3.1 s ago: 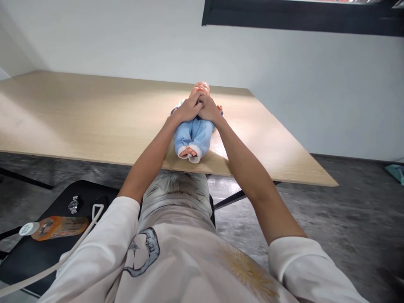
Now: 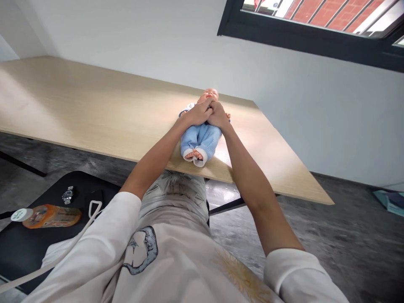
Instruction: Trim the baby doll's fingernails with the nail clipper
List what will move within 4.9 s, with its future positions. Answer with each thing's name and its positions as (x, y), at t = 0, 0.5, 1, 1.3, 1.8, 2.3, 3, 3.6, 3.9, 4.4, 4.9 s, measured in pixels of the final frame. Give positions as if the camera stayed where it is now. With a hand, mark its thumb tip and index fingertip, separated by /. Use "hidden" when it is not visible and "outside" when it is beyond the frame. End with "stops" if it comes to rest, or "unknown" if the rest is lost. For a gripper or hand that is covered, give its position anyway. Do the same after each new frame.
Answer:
right hand: (199, 111)/(202, 113) (197, 108)/(195, 108) unknown

